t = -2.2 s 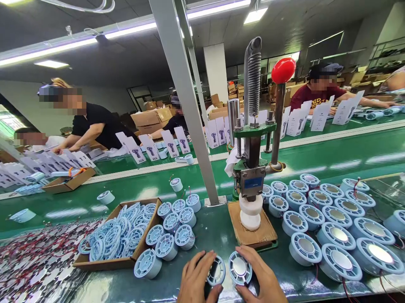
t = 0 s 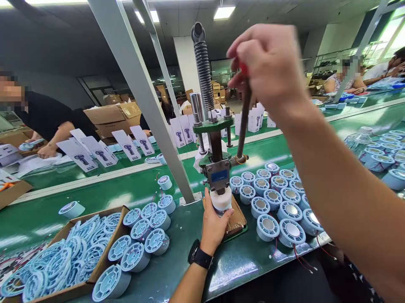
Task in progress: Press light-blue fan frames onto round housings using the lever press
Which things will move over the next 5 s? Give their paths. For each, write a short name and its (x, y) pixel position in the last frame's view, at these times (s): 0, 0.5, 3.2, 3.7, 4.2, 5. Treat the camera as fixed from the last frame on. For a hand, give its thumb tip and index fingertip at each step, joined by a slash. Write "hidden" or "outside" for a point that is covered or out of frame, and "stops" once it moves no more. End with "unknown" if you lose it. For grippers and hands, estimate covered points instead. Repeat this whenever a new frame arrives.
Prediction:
press lever with red knob: (245, 105) (279, 163) (231, 105) stops
light-blue spoked fan frame: hidden hidden hidden hidden (110, 269) (188, 273)
round light-blue housing: hidden hidden (197, 243) (188, 249) (215, 265) (218, 263)
left hand: (230, 209)/(212, 189) (229, 210)/(216, 192) (8, 281)/(15, 281) outside (103, 283)/(111, 269) (188, 284)/(184, 247)
right hand: (256, 52)/(233, 64) (313, 142)/(293, 128) unknown

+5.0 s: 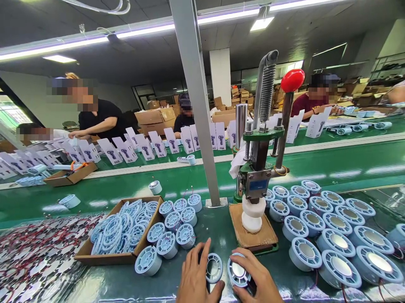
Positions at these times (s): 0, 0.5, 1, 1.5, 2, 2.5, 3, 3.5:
press lever with red knob: (287, 114) (287, 114) (287, 114) (287, 114) (287, 114) (279, 126) (292, 123) hidden
light-blue spoked fan frame: (213, 268) (236, 265) (240, 264) (239, 262) (237, 262) (241, 207) (250, 211) hidden
round light-blue housing: (239, 270) (237, 273) (239, 272) (238, 270) (235, 267) (237, 211) (245, 214) (246, 218)
left hand: (212, 280)/(211, 243) (232, 284)/(225, 240) (238, 282)/(236, 241) (238, 277)/(235, 241) (241, 270)/(232, 245) (253, 216)/(245, 198) (257, 218)/(248, 200) (256, 221)/(247, 200)
right hand: (240, 285)/(229, 261) (240, 276)/(240, 247) (235, 270)/(243, 246) (235, 270)/(245, 244) (262, 271)/(243, 238) (284, 59)/(265, 70) (311, 56)/(283, 64) unknown

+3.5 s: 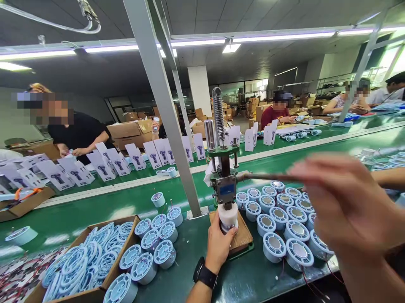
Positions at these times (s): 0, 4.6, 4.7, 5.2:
left hand: (234, 227)/(225, 208) (211, 282)/(212, 266) (214, 292)/(212, 262) outside/(215, 271)

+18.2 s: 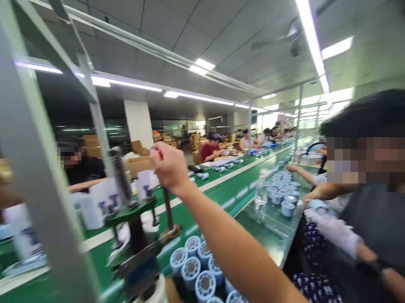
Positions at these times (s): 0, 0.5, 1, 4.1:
press lever with red knob: (166, 198) (177, 202) (191, 207) (187, 179)

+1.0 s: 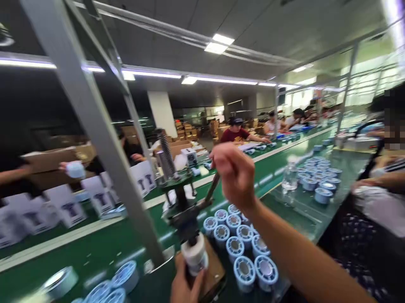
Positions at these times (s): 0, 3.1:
press lever with red knob: (214, 183) (209, 160)
left hand: (203, 269)/(195, 256) outside

